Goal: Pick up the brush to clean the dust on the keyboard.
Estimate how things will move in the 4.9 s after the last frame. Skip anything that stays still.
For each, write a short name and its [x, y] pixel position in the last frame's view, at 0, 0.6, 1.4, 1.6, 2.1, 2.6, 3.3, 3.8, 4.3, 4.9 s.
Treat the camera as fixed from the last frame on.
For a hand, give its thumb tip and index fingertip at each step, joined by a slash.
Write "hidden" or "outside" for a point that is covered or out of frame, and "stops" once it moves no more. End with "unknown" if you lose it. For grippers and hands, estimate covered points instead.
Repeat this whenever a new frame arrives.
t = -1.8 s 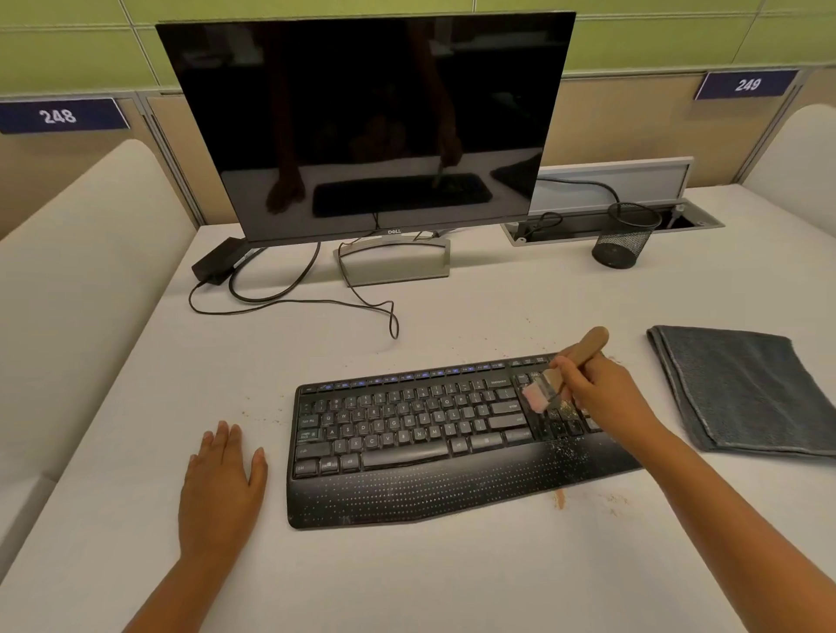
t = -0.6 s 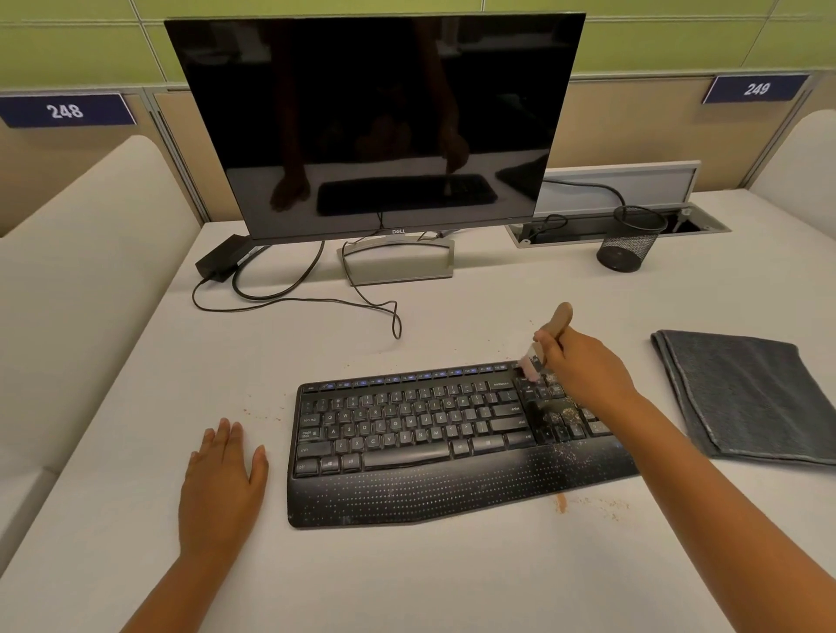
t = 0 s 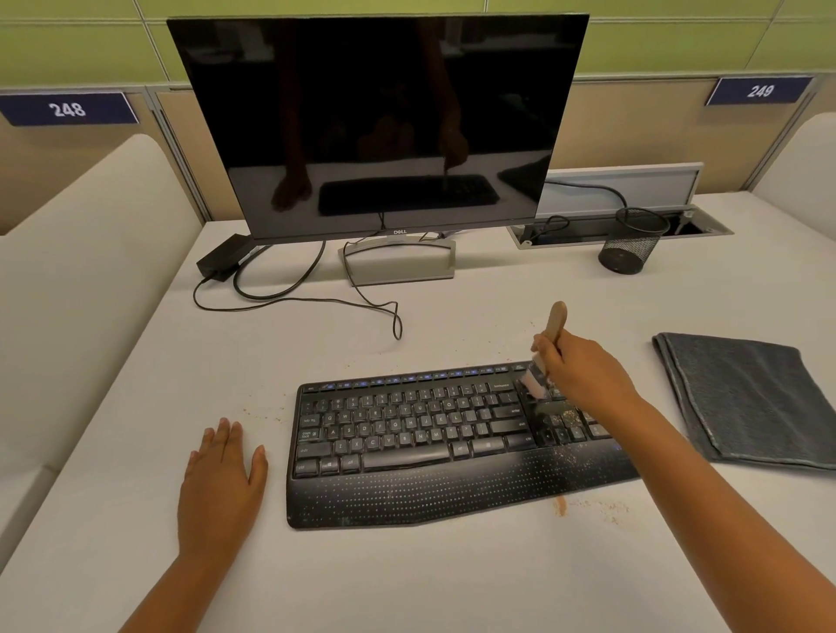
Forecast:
wooden-handled brush with pink bristles: [546, 350] [542, 371] [524, 339] [530, 341] [535, 348] [538, 332] [564, 328] [549, 335] [521, 346] [545, 350]
right hand: [537, 335]/[540, 358] [530, 347]/[540, 377] [513, 333]/[521, 345] [519, 326]/[531, 346] [518, 345]/[525, 359] [515, 328]/[520, 341] [536, 335]/[538, 356] [524, 336]/[531, 352] [506, 345]/[515, 360] [526, 348]/[536, 367]

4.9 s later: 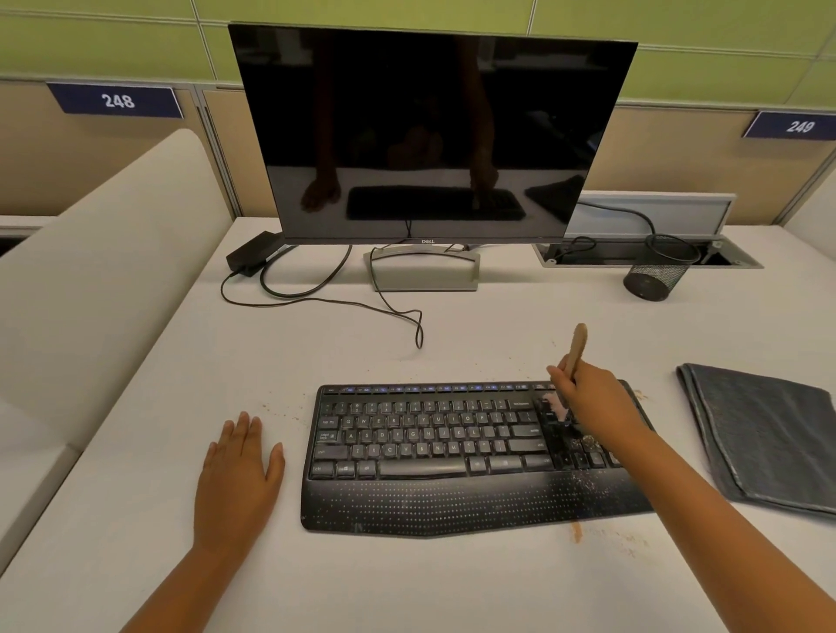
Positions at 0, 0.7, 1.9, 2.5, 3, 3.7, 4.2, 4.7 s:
wooden-handled brush with pink bristles: [568, 372] [574, 367] [613, 452] [620, 480] [584, 378] [609, 397] [610, 414] [617, 408]
right hand: [549, 368]/[558, 388] [574, 342]/[566, 373] [601, 417]/[612, 468] [610, 452]/[614, 491] [579, 362]/[577, 392] [607, 374]/[599, 410] [600, 364]/[603, 415] [617, 372]/[608, 420]

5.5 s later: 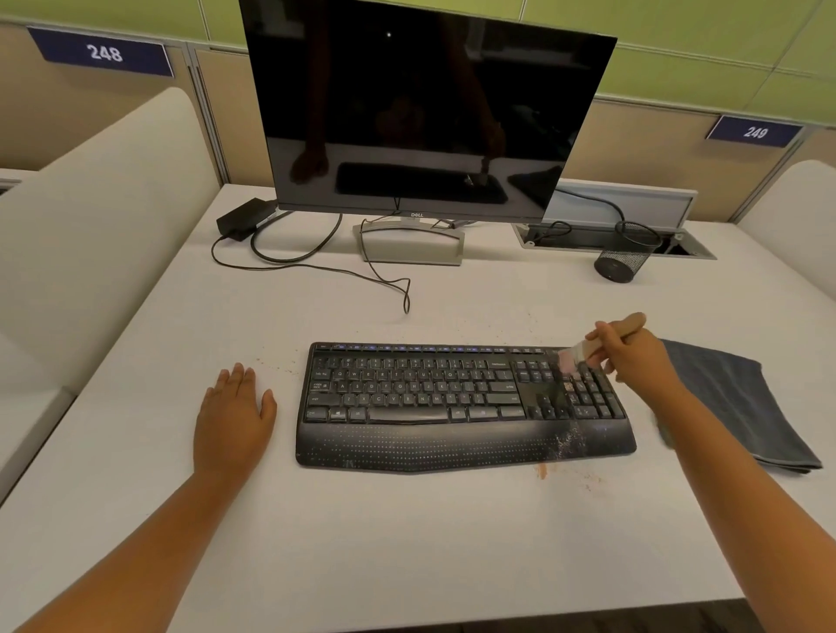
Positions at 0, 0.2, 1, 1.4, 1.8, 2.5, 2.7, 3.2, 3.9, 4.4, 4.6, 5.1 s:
wooden-handled brush with pink bristles: [600, 342] [571, 341] [576, 361] [574, 357] [556, 350] [569, 373] [544, 372] [370, 372] [334, 347] [489, 353] [536, 352] [363, 351]
right hand: [600, 324]/[586, 343] [566, 324]/[564, 352] [573, 324]/[566, 371] [571, 331]/[563, 367] [556, 332]/[550, 362] [572, 365]/[555, 364] [549, 367]/[533, 359] [371, 376]/[355, 363] [325, 338]/[340, 355] [479, 347]/[488, 360] [524, 345]/[532, 353] [346, 342]/[358, 354]

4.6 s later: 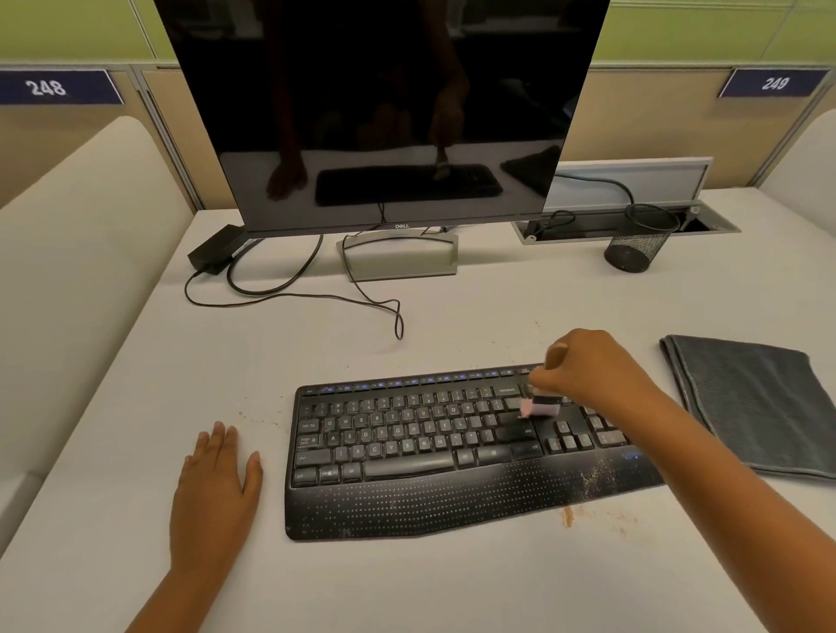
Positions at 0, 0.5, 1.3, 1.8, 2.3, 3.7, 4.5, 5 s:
wooden-handled brush with pink bristles: [547, 381] [346, 409] [516, 394] [434, 359] [322, 370] [536, 341] [531, 337] [549, 402]
right hand: [533, 374]/[543, 381] [324, 401]/[341, 412] [506, 389]/[522, 399] [425, 347]/[430, 354] [312, 361]/[326, 361] [529, 318]/[538, 357] [525, 312]/[533, 349] [540, 360]/[559, 408]

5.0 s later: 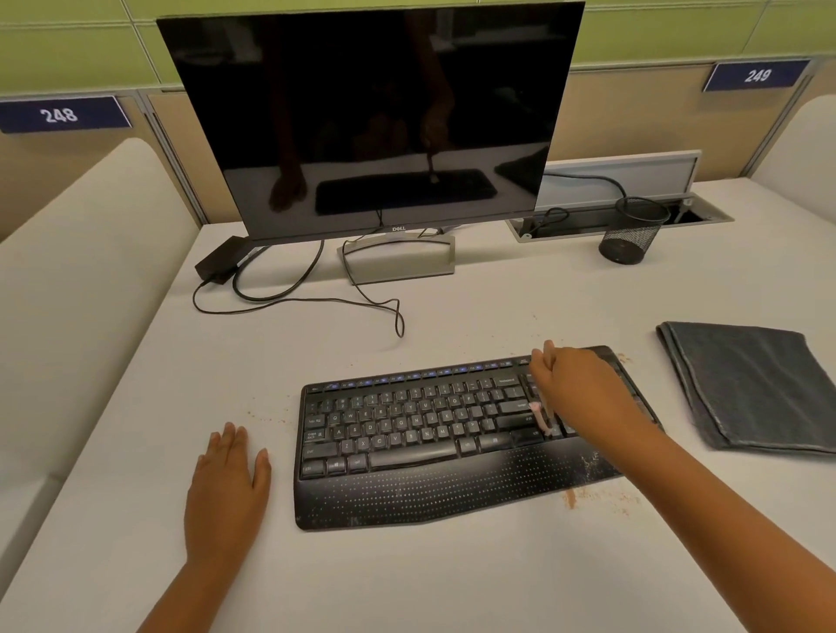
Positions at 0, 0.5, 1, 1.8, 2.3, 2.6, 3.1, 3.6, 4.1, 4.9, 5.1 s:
wooden-handled brush with pink bristles: [545, 386] [558, 382] [584, 362] [573, 386] [597, 413] [568, 336] [592, 386] [615, 433] [577, 331] [580, 361] [574, 346]
right hand: [535, 346]/[554, 391] [554, 352]/[558, 394] [581, 330]/[573, 365] [576, 344]/[570, 392] [593, 356]/[594, 412] [565, 318]/[560, 340] [599, 353]/[586, 391] [614, 394]/[617, 438] [570, 319]/[566, 333] [569, 342]/[580, 365] [565, 332]/[568, 352]

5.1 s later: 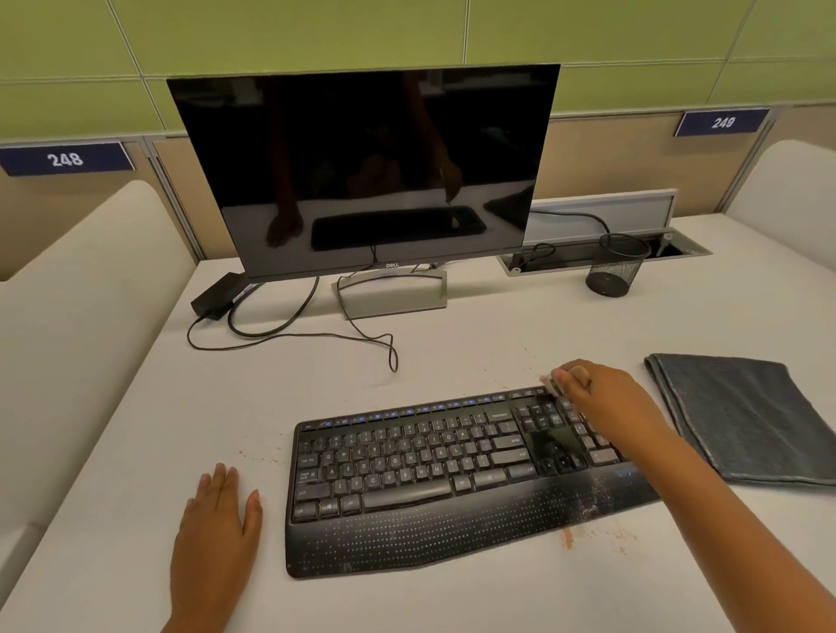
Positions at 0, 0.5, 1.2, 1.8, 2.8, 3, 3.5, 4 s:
wooden-handled brush with pink bristles: [564, 380] [584, 395] [615, 455] [644, 487] [662, 533] [703, 530] [722, 531] [645, 503]
right hand: [555, 367]/[558, 386] [569, 359]/[577, 405] [600, 407]/[619, 461] [656, 468]/[628, 478] [678, 521]/[642, 508] [725, 515]/[678, 503] [750, 518]/[699, 506] [664, 485]/[620, 481]

